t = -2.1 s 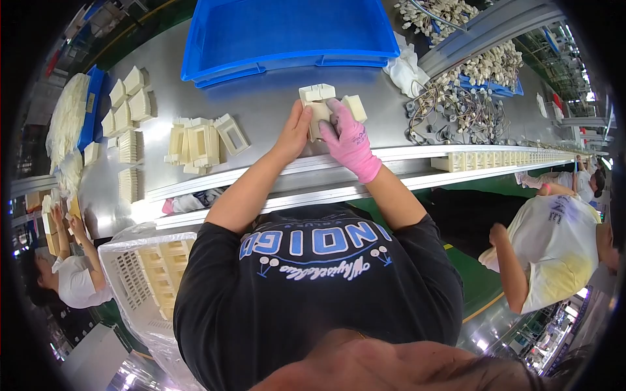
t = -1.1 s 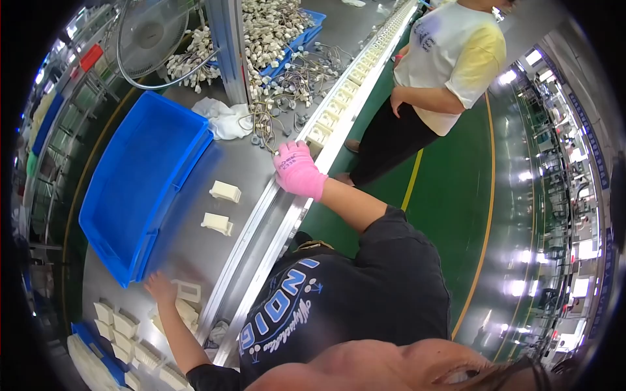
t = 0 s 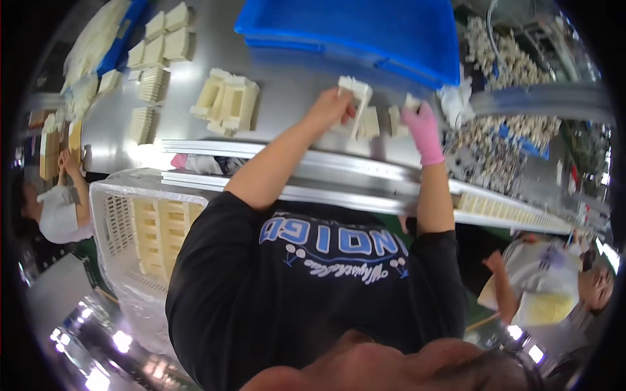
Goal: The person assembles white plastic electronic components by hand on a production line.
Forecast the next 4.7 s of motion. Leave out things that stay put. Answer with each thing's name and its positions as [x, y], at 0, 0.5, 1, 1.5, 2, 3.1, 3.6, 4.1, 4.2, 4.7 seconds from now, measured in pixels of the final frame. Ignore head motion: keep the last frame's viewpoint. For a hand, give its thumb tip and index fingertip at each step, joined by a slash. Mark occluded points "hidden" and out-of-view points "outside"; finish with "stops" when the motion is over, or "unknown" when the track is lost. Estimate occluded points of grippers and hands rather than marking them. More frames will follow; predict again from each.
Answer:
white plastic housing: [352, 106] [369, 105] [370, 110] [391, 180] hidden hidden hidden hidden hidden hidden
white plastic housing: hidden hidden hidden hidden [236, 95] [372, 112] [372, 137] [434, 196] [426, 191] hidden
thin cream plate: [411, 108] [368, 114] [363, 116] hidden hidden hidden hidden hidden hidden hidden
thin cream plate: hidden hidden hidden hidden hidden [372, 125] [369, 142] hidden hidden hidden
left hand: [353, 99]/[357, 103] [358, 94]/[364, 94] [365, 102]/[369, 98] [362, 143]/[370, 134] [226, 80]/[237, 69] [366, 106]/[371, 103] [380, 138]/[382, 132] [256, 100]/[275, 97] [241, 105]/[260, 104] [312, 85]/[313, 82]
right hand: [404, 111]/[409, 109] [373, 115]/[384, 101] [370, 125]/[377, 104] [402, 169]/[400, 146] [414, 132]/[422, 126] [373, 132]/[387, 112] [398, 144]/[412, 109] [432, 171]/[442, 168] [421, 149]/[431, 145] [398, 111]/[407, 106]

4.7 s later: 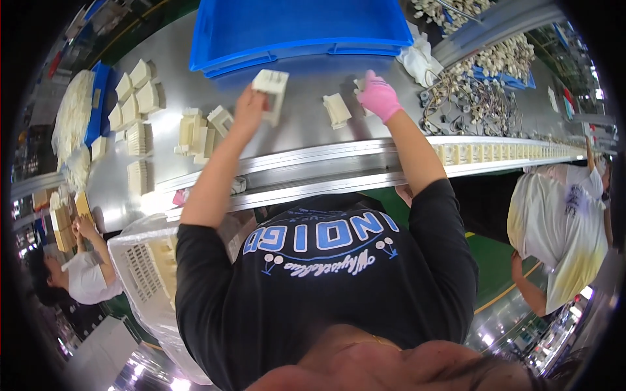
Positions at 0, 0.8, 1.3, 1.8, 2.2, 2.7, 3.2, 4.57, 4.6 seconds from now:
white plastic housing: [269, 95] [319, 97] [339, 150] hidden hidden hidden hidden hidden hidden
white plastic housing: [222, 121] [222, 121] [222, 121] [222, 121] [270, 104] [301, 99] [318, 94] [391, 157] [389, 158]
thin cream plate: [363, 94] [320, 108] hidden hidden hidden hidden hidden hidden hidden
left hand: [267, 94]/[268, 91] [312, 98]/[316, 88] [340, 139]/[344, 136] [214, 115]/[215, 109] [250, 96]/[253, 87] [291, 89]/[296, 93] [307, 96]/[313, 87] [193, 127]/[167, 118] [193, 131]/[170, 123]
right hand: [359, 88]/[367, 80] [327, 113]/[332, 90] [354, 138]/[342, 114] [366, 122]/[371, 114] [319, 114]/[324, 95] [329, 112]/[334, 109] [325, 110]/[331, 91] [381, 142]/[382, 127] [378, 140]/[379, 125]

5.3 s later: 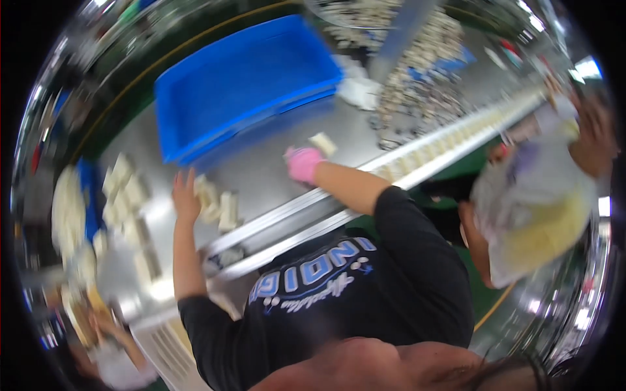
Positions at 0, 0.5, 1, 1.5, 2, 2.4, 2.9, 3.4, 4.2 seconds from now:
white plastic housing: hidden [219, 184] [272, 163] [272, 158] [287, 177] [323, 210] [347, 197] [347, 197] hidden
white plastic housing: [228, 211] [228, 211] [228, 211] [228, 211] [228, 211] [238, 205] [250, 197] [256, 182] [269, 158]
thin cream plate: hidden hidden [289, 176] [274, 170] [285, 184] hidden hidden hidden hidden
thin cream plate: hidden hidden hidden hidden hidden hidden hidden [287, 156] [275, 165]
left hand: [196, 196]/[193, 175] [209, 182]/[212, 173] [265, 161]/[269, 162] [263, 164]/[268, 154] [288, 175]/[291, 170] [267, 188]/[260, 180] [234, 186]/[235, 174] [252, 178]/[252, 174] [262, 159]/[270, 150]
right hand: [296, 167]/[295, 152] [292, 176]/[288, 154] [290, 173]/[295, 174] [281, 173]/[279, 152] [297, 165]/[288, 143] [321, 210]/[319, 196] [300, 159]/[303, 147] [288, 166]/[291, 155] [282, 169]/[281, 148]

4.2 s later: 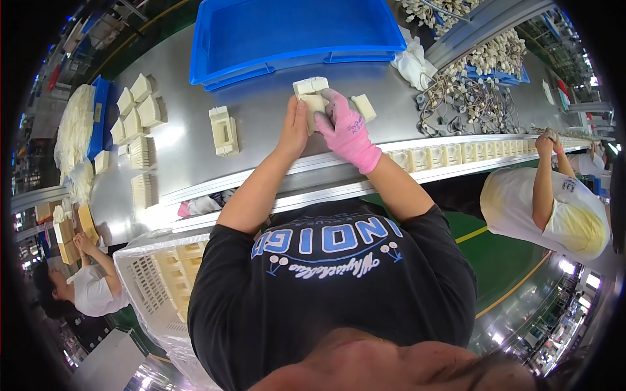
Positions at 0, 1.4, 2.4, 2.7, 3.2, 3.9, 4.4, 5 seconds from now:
white plastic housing: [312, 100] [368, 170] [355, 171] [355, 171] [355, 171] hidden hidden hidden
white plastic housing: [223, 130] [223, 133] [299, 103] [300, 100] [308, 108] [327, 176] [338, 173] [338, 173]
white plastic housing: hidden hidden [228, 134] [228, 134] [228, 134] [228, 134] [249, 136] [279, 109]
thin cream plate: hidden hidden [317, 116] [306, 110] [307, 119] hidden hidden hidden
thin cream plate: hidden hidden hidden hidden hidden hidden [338, 120] [310, 116]
left hand: [301, 101]/[311, 94] [217, 124]/[211, 124] [294, 101]/[296, 99] [289, 99]/[301, 92] [304, 107]/[311, 99] [272, 119]/[273, 110] [260, 126]/[259, 125] [282, 97]/[285, 99]
right hand: [319, 116]/[325, 94] [342, 164]/[345, 149] [322, 110]/[328, 114] [311, 113]/[314, 91] [313, 123]/[310, 100] [321, 172]/[320, 153] [332, 124]/[333, 106] [313, 112]/[314, 114]

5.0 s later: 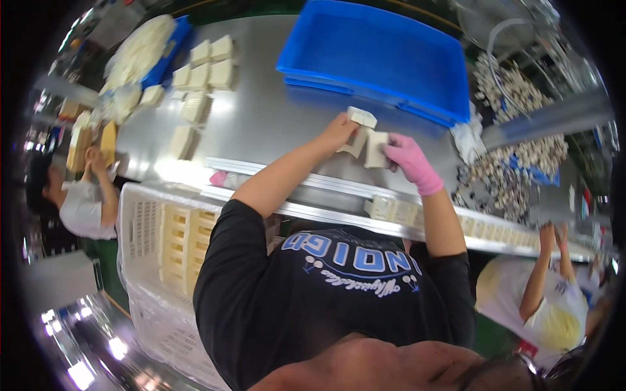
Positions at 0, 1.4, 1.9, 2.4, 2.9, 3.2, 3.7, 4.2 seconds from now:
white plastic housing: [357, 131] [381, 133] [382, 147] [363, 199] hidden hidden hidden hidden
left hand: [357, 121]/[357, 123] [366, 130]/[375, 126] [379, 144]/[381, 141] [344, 182]/[348, 172] [368, 210]/[368, 192] [345, 204]/[342, 185] [168, 243]/[168, 242] [180, 246]/[185, 253]
right hand: [382, 147]/[380, 149] [380, 150]/[390, 130] [389, 153]/[391, 132] [355, 192]/[362, 184] [383, 192]/[389, 191] [380, 187]/[384, 184] [267, 196]/[269, 189] [176, 213]/[178, 204]

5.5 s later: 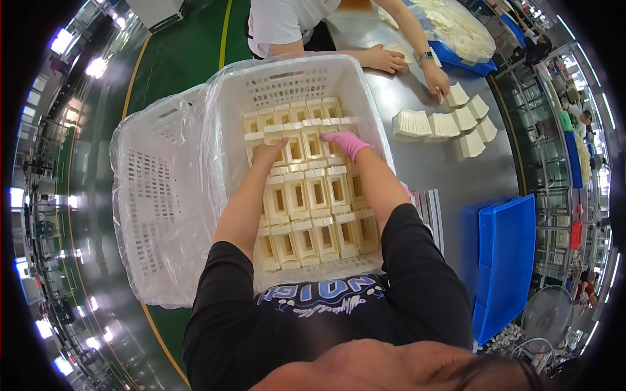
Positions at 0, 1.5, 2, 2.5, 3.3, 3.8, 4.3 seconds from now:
batch of white plastic housings: [301, 145] [297, 121] [403, 143] [461, 259] [458, 262] [461, 263] [462, 266]
left hand: [285, 139]/[270, 149] [277, 114]/[264, 117] [390, 116]/[373, 99] [470, 244]/[455, 228] [469, 230]/[470, 216] [308, 132]/[270, 123] [318, 138]/[277, 124]
right hand: [322, 137]/[327, 137] [324, 120]/[339, 119] [432, 159]/[436, 159] [463, 277]/[464, 271] [468, 290]/[468, 287] [471, 287]/[471, 285] [468, 289]/[467, 290]

